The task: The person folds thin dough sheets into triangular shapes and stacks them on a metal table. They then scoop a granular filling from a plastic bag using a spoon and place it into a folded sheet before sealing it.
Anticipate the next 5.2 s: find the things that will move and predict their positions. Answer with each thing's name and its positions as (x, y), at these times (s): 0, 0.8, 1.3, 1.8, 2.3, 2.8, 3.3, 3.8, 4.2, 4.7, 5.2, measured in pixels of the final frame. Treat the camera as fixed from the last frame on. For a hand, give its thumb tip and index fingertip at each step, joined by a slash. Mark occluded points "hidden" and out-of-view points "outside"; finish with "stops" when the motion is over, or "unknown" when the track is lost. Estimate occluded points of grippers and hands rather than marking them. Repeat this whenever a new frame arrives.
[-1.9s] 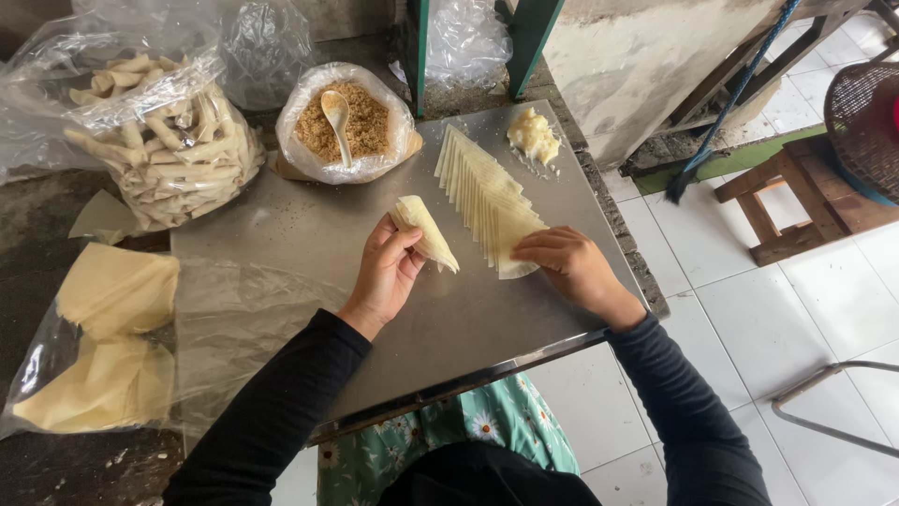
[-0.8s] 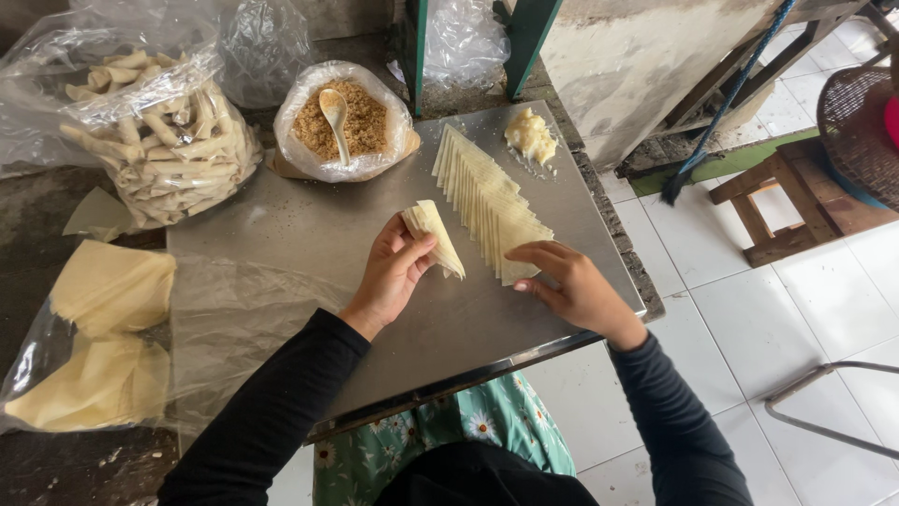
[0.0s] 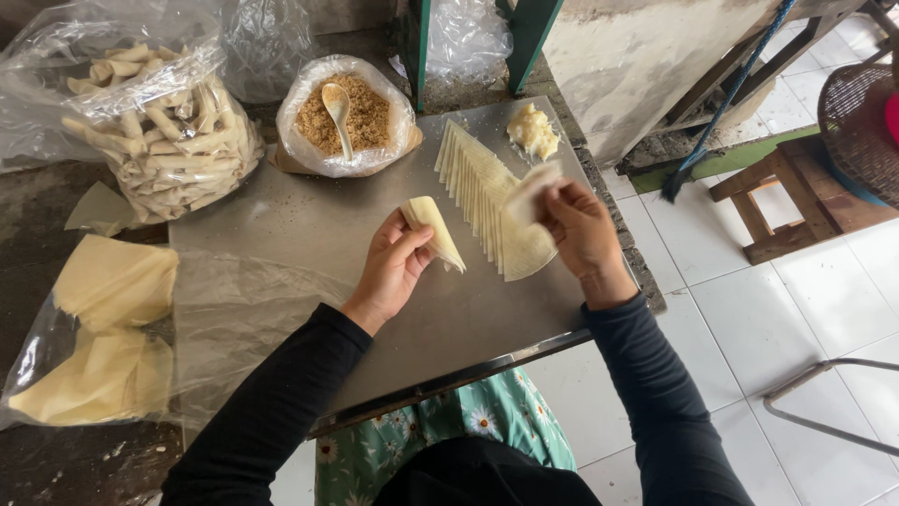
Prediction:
folded stack of dough sheets: (434, 232) (434, 230) (448, 238) (456, 248) (456, 248) (454, 255) (428, 232) (432, 235) (435, 236) (453, 244) (458, 256)
triangular dough sheet: (532, 194) (527, 245) (539, 244) (539, 244) (539, 244) (539, 244) (539, 244) hidden hidden hidden hidden
triangular dough sheet: hidden hidden hidden hidden hidden (476, 266) (578, 195) (532, 243) (535, 246) stops
left hand: (425, 227)/(428, 207) (426, 228)/(426, 209) (444, 240)/(444, 222) (460, 255)/(456, 234) (464, 257)/(459, 233) (459, 254)/(461, 239) (422, 223)/(427, 209) (426, 228)/(430, 212) (430, 230)/(434, 215) (449, 246)/(450, 228) (466, 269)/(463, 243)
right hand: (553, 192)/(540, 181) (550, 264)/(529, 257) (508, 280)/(509, 245) (474, 271)/(472, 244) (477, 267)/(470, 249) (474, 266)/(473, 255) (580, 192)/(574, 181) (548, 267)/(526, 256) (547, 274)/(526, 262) (499, 284)/(502, 246) (479, 270)/(473, 259)

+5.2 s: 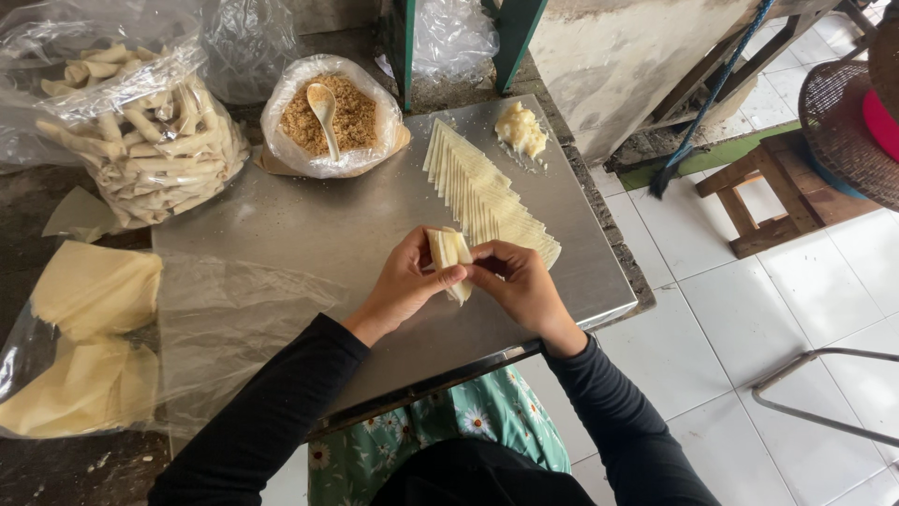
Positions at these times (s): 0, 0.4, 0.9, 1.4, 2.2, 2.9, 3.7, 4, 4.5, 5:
folded stack of dough sheets: (449, 259) (438, 237) (426, 236) (428, 239) (458, 264) (435, 240) (436, 239) (437, 239) (438, 240) (458, 250)
triangular dough sheet: hidden (529, 214) (525, 255) (529, 259) (533, 258) (533, 258) hidden hidden hidden hidden
triangular dough sheet: hidden hidden hidden hidden (480, 250) (560, 247) (527, 263) (530, 264) (530, 266) (541, 264)
left hand: (457, 272)/(454, 246) (418, 230)/(421, 221) (411, 226)/(415, 219) (416, 229)/(418, 220) (458, 268)/(458, 250) (428, 236)/(427, 224) (430, 236)/(429, 223) (430, 237)/(428, 223) (432, 238)/(431, 224) (454, 265)/(458, 247)
right hand: (470, 273)/(464, 262) (565, 210)/(557, 207) (543, 268)/(522, 259) (547, 285)/(525, 274) (481, 259)/(473, 256) (572, 232)/(566, 220) (542, 276)/(524, 264) (552, 286)/(530, 274) (553, 295)/(529, 280) (466, 285)/(479, 254)

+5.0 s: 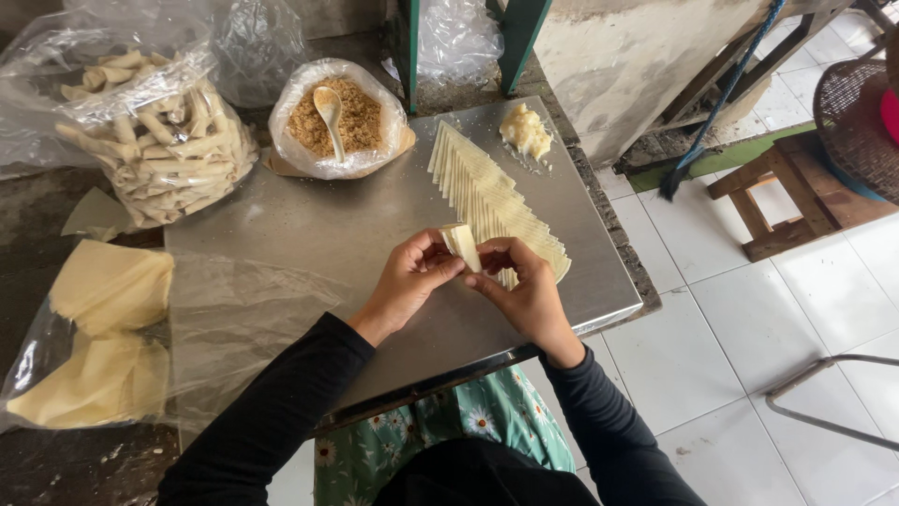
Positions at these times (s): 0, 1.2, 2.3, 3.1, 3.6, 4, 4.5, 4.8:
folded stack of dough sheets: (461, 247) (459, 265) (435, 239) (437, 241) (440, 242) (449, 249) (458, 261) (454, 242)
triangular dough sheet: hidden (476, 273) (571, 208) (535, 266) (536, 268) (538, 275) stops
triangular dough sheet: hidden hidden hidden hidden hidden hidden (477, 258) (520, 231)
left hand: (457, 262)/(461, 245) (462, 266)/(467, 247) (422, 232)/(426, 218) (427, 236)/(429, 220) (431, 237)/(430, 222) (446, 250)/(445, 235) (455, 261)/(457, 242) (427, 234)/(437, 222)
right hand: (469, 282)/(481, 251) (483, 262)/(472, 263) (578, 210)/(570, 197) (549, 292)/(529, 281) (547, 301)/(526, 285) (497, 295)/(505, 265) (477, 265)/(473, 259) (548, 228)/(537, 219)

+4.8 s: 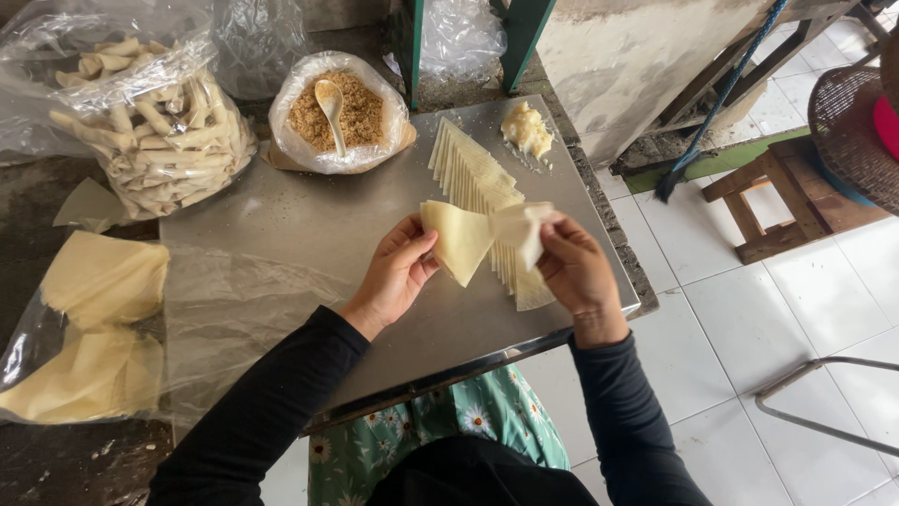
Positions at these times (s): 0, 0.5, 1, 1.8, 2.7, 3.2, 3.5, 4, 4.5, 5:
folded stack of dough sheets: (455, 239) (432, 232) (433, 233) (436, 235) (465, 260) (433, 232) stops
triangular dough sheet: (521, 229) (536, 266) (538, 276) (541, 279) (562, 271) hidden hidden hidden hidden hidden
triangular dough sheet: hidden hidden hidden hidden (491, 253) (546, 265) (543, 278) (599, 270) (617, 242) (542, 277)
left hand: (429, 231)/(439, 218) (418, 225)/(423, 209) (421, 228)/(424, 211) (426, 229)/(429, 214) (452, 251)/(456, 244) (422, 225)/(425, 217) stops
right hand: (549, 227)/(539, 217) (547, 259)/(535, 254) (559, 304)/(540, 289) (549, 313)/(537, 294) (502, 254)/(494, 248) (570, 258)/(551, 254) (568, 289)/(547, 276) (627, 263)/(611, 255) (634, 250)/(629, 242) (558, 291)/(547, 282)

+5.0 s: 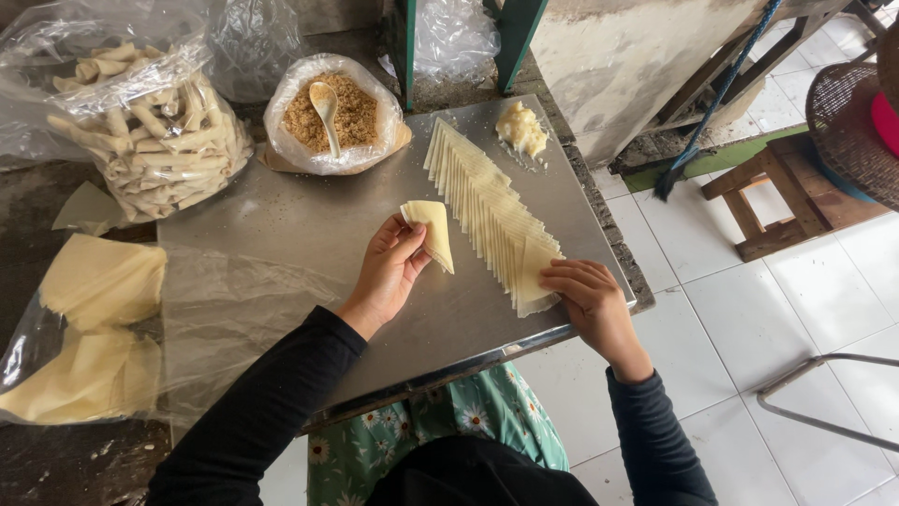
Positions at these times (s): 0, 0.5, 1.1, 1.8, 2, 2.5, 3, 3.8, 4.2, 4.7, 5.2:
folded stack of dough sheets: (430, 233) (430, 233) (438, 238) (456, 257) (456, 257) (454, 257) (456, 270) (435, 238) (438, 239) (435, 239) (414, 222)
triangular dough sheet: hidden hidden hidden hidden hidden hidden (481, 272) (541, 285) (548, 285) (537, 310) (537, 310)
left hand: (419, 226)/(423, 220) (420, 228)/(425, 220) (428, 232)/(431, 223) (453, 257)/(453, 245) (456, 255)/(456, 243) (453, 256)/(451, 248) (458, 260)/(465, 255) (418, 228)/(425, 221) (421, 228)/(427, 223) (421, 228)/(427, 220) (408, 217)/(413, 217)
right hand: (555, 290)/(544, 280) (560, 302)/(545, 293) (543, 325)/(539, 298) (470, 265)/(468, 256) (474, 264)/(467, 253) (463, 283)/(464, 258) (484, 261)/(477, 253) (564, 294)/(544, 276) (566, 306)/(543, 288) (535, 322)/(531, 282) (418, 235)/(419, 215)

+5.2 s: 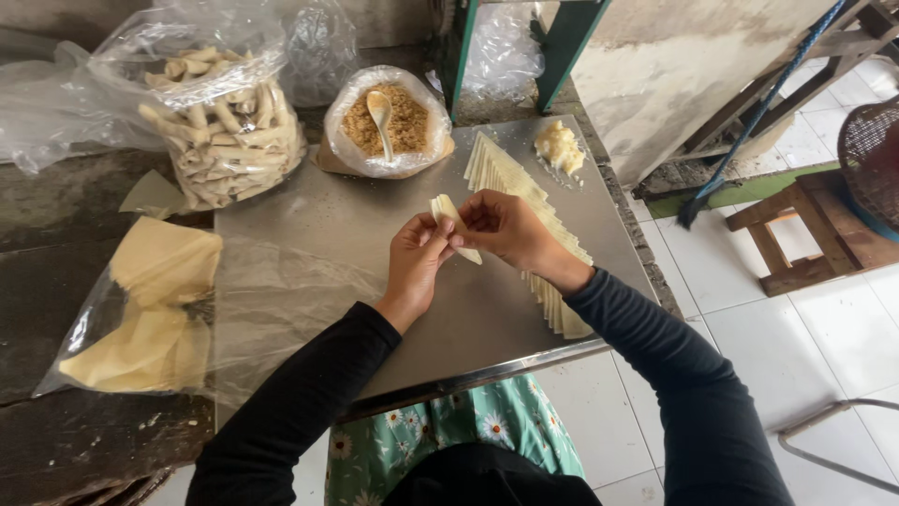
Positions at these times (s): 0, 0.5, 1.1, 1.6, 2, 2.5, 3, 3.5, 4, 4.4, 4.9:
folded stack of dough sheets: (452, 226) (422, 221) (388, 215) (393, 214) (397, 214) (431, 207) (392, 209) (394, 207) (394, 207) (396, 206) (419, 198)
triangular dough sheet: hidden (452, 202) (482, 132) (441, 190) (441, 192) (433, 195) (433, 195) (433, 195) hidden hidden hidden
triangular dough sheet: hidden hidden hidden hidden hidden hidden (487, 154) (451, 190) (447, 195) stops
left hand: (447, 221)/(451, 222) (405, 209)/(412, 208) (364, 210)/(369, 203) (367, 209)/(374, 204) (372, 208)/(378, 204) (434, 213)/(438, 204) (380, 210)/(383, 205) (382, 209)/(385, 203) (382, 208)/(386, 203) (384, 208)/(388, 203) (423, 210)/(424, 199)
right hand: (457, 239)/(458, 219) (470, 191)/(462, 191) (509, 119)/(506, 121) (461, 220)/(444, 202) (457, 227)/(443, 209) (445, 224)/(443, 199) (500, 148)/(494, 145) (464, 210)/(448, 204) (460, 225)/(444, 217) (457, 226)/(442, 217) (441, 209)/(442, 180)

